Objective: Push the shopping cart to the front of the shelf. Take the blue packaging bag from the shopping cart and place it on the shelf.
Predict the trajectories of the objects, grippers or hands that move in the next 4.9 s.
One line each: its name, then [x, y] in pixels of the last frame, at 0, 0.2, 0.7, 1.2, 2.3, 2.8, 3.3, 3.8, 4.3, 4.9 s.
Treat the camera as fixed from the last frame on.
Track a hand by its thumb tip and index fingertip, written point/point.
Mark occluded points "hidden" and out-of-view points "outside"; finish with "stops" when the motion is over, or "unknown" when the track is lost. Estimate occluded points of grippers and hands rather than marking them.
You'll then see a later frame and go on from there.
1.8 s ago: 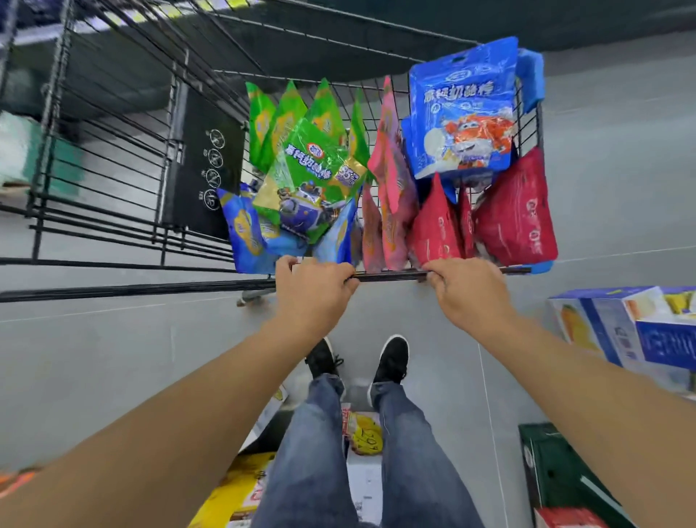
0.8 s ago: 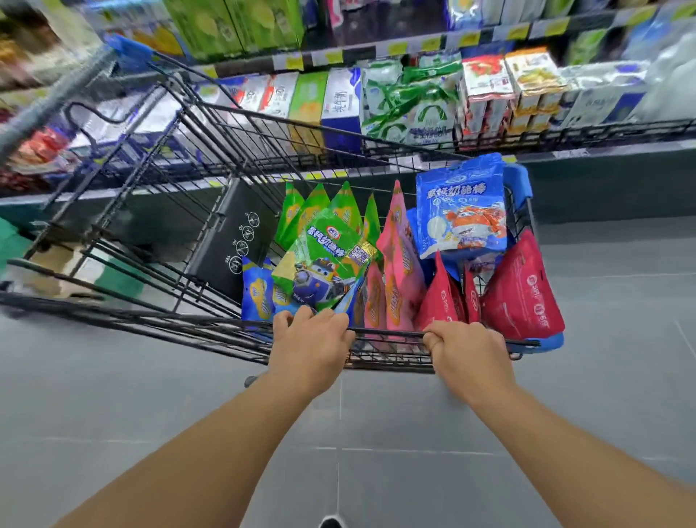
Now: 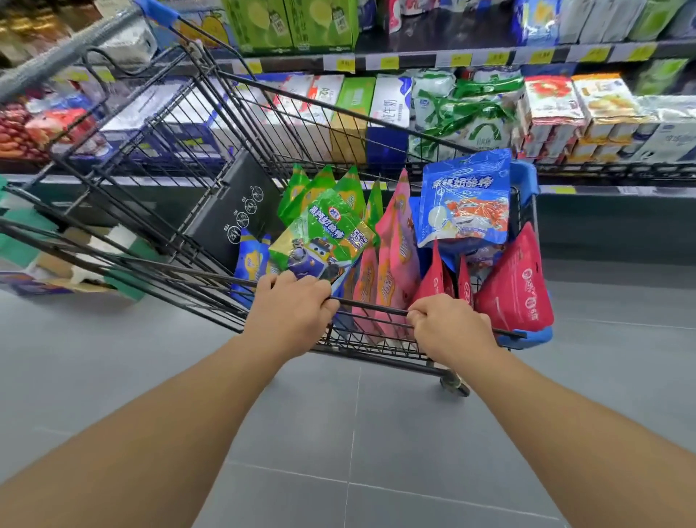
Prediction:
black wire shopping cart: [294, 223] [256, 210] [151, 200] [65, 204] [75, 175] [59, 164] [62, 160] [133, 281] stops
blue cheese stick bag: [465, 201] [465, 201] [465, 201] [465, 201] [465, 201] [465, 201] [465, 201] [465, 201] [235, 172] [251, 168]
left hand: [332, 293]/[317, 304] [295, 285]/[281, 296] [172, 272]/[162, 281] [91, 264]/[101, 260] [156, 226]/[145, 239] [149, 215]/[135, 226] [154, 215]/[154, 222] [190, 153]/[190, 156] [195, 161]/[185, 159] [181, 148]/[177, 156]
right hand: [416, 308]/[406, 321] [378, 298]/[368, 314] [241, 281]/[241, 295] [197, 258]/[203, 257] [210, 221]/[218, 233] [203, 210]/[208, 222] [197, 201]/[195, 212] [223, 129]/[220, 131] [219, 133]/[225, 134] [207, 114]/[204, 117]

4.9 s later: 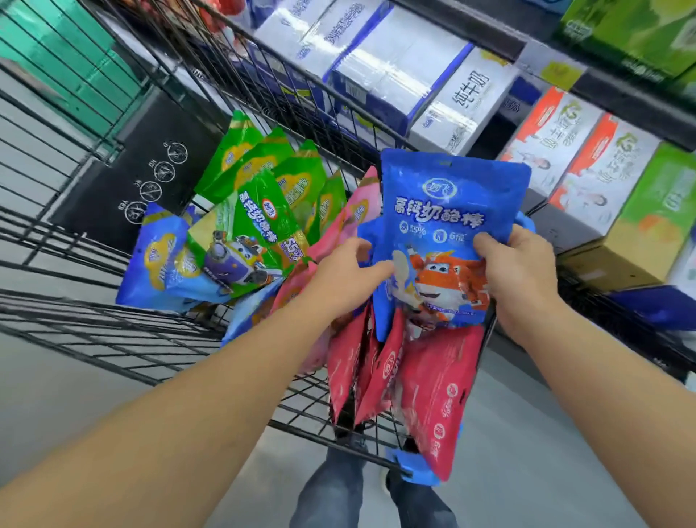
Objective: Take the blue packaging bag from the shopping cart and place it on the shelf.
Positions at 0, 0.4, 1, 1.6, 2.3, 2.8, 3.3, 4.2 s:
blue cheese stick bag: [446, 240] [447, 230] outside outside outside outside outside outside
left hand: [391, 261]/[373, 244] [388, 241]/[398, 227] outside outside outside outside outside outside
right hand: [471, 236]/[464, 243] [486, 229]/[475, 217] outside outside outside outside outside outside

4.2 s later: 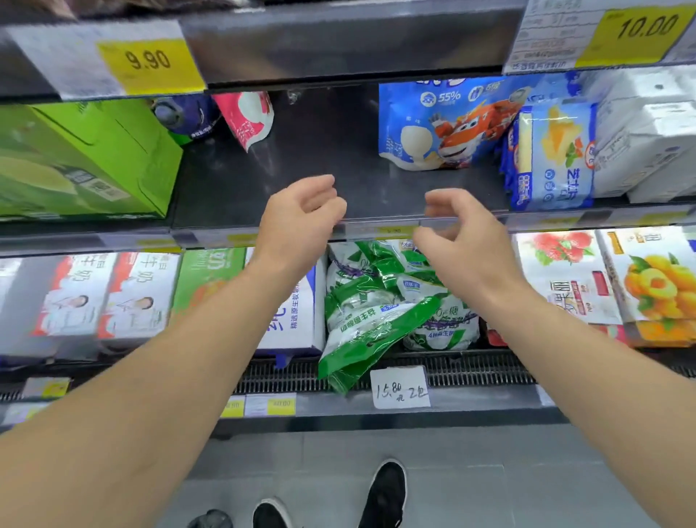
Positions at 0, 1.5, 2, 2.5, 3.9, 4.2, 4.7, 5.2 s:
blue cheese stick bag: hidden outside outside outside [465, 169] [463, 144] [470, 132] [463, 134]
left hand: [341, 206]/[335, 179] outside outside outside [385, 160]/[393, 159] [390, 140]/[400, 132] [405, 171]/[405, 152] [321, 272]/[317, 252]
right hand: [417, 229]/[423, 194] outside outside outside [522, 141]/[519, 170] [523, 101]/[526, 115] [509, 164]/[517, 139] [391, 275]/[390, 250]

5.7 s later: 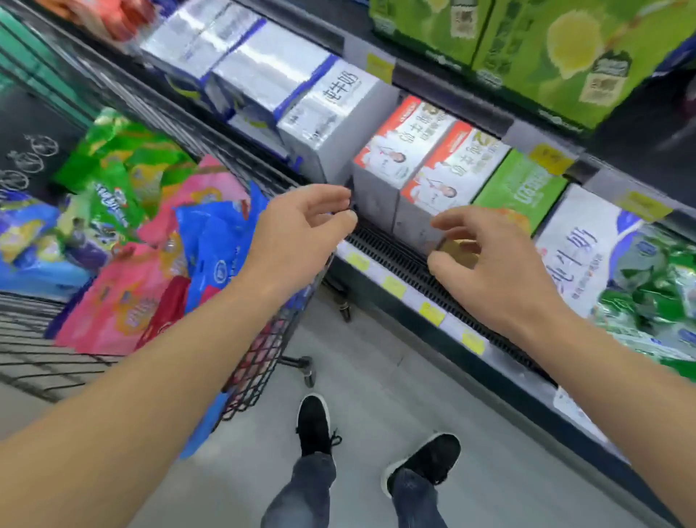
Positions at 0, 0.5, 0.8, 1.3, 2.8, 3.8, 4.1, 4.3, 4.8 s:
blue cheese stick bag: [217, 267] [217, 267] [217, 276] [209, 256] [416, 210] outside outside outside outside
left hand: [353, 219]/[353, 195] [150, 264]/[151, 249] [124, 273]/[134, 259] [128, 240]/[148, 245] [341, 217]/[350, 227] outside outside outside outside
right hand: [431, 256]/[426, 226] [206, 251]/[194, 222] [205, 253]/[181, 244] [185, 224]/[180, 220] [475, 218]/[461, 229] outside outside outside outside

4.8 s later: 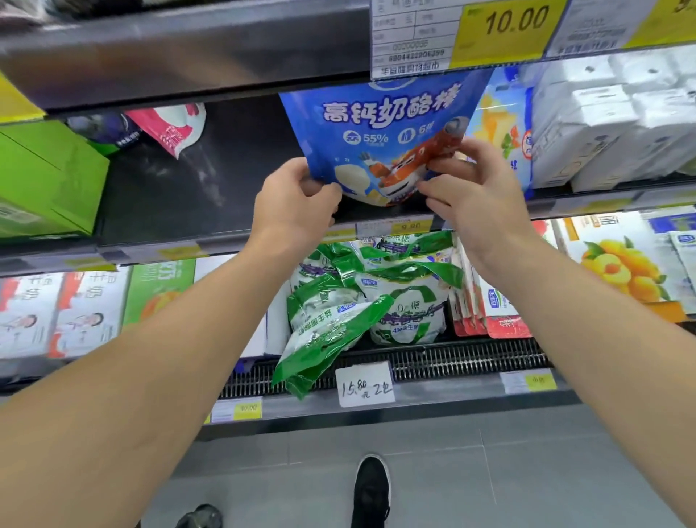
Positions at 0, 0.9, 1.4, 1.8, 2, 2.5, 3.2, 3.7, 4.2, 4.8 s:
blue cheese stick bag: [386, 133] hidden hidden hidden hidden hidden hidden hidden [354, 140] [354, 140]
blue cheese stick bag: outside outside outside outside outside outside outside outside [252, 309] [393, 152]
left hand: [334, 186]/[337, 169] outside outside outside outside outside outside outside [196, 335]/[198, 351] [316, 164]/[326, 180]
right hand: [422, 184]/[439, 148] [69, 435]/[64, 393] outside outside outside outside outside outside [346, 339]/[332, 356] [457, 161]/[437, 173]

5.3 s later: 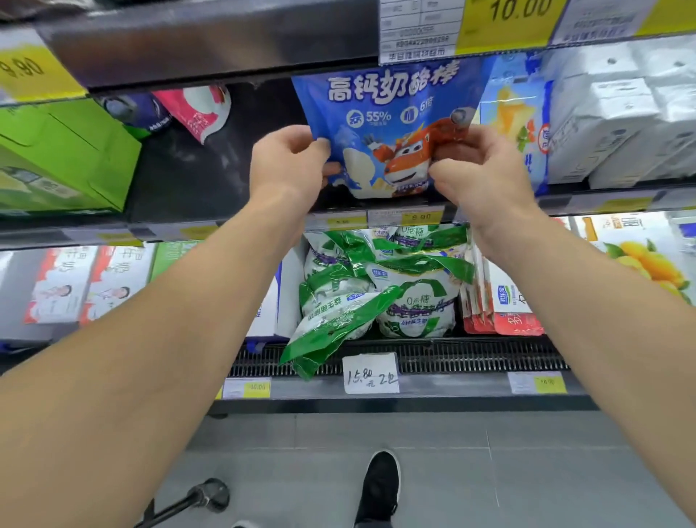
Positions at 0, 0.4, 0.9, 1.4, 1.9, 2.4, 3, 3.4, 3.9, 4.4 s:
blue cheese stick bag: [389, 125] [399, 122] [412, 99] stops
blue cheese stick bag: outside outside outside outside outside outside outside outside [100, 312] [375, 216]
left hand: [321, 144]/[335, 140] [331, 174]/[322, 150] [164, 314]/[167, 295] outside outside outside outside outside [7, 399]/[32, 396] [295, 256]/[306, 270]
right hand: [421, 173]/[433, 140] [418, 196]/[451, 152] [219, 342]/[223, 294] outside outside outside outside outside [162, 349]/[145, 365] [435, 265]/[425, 271]

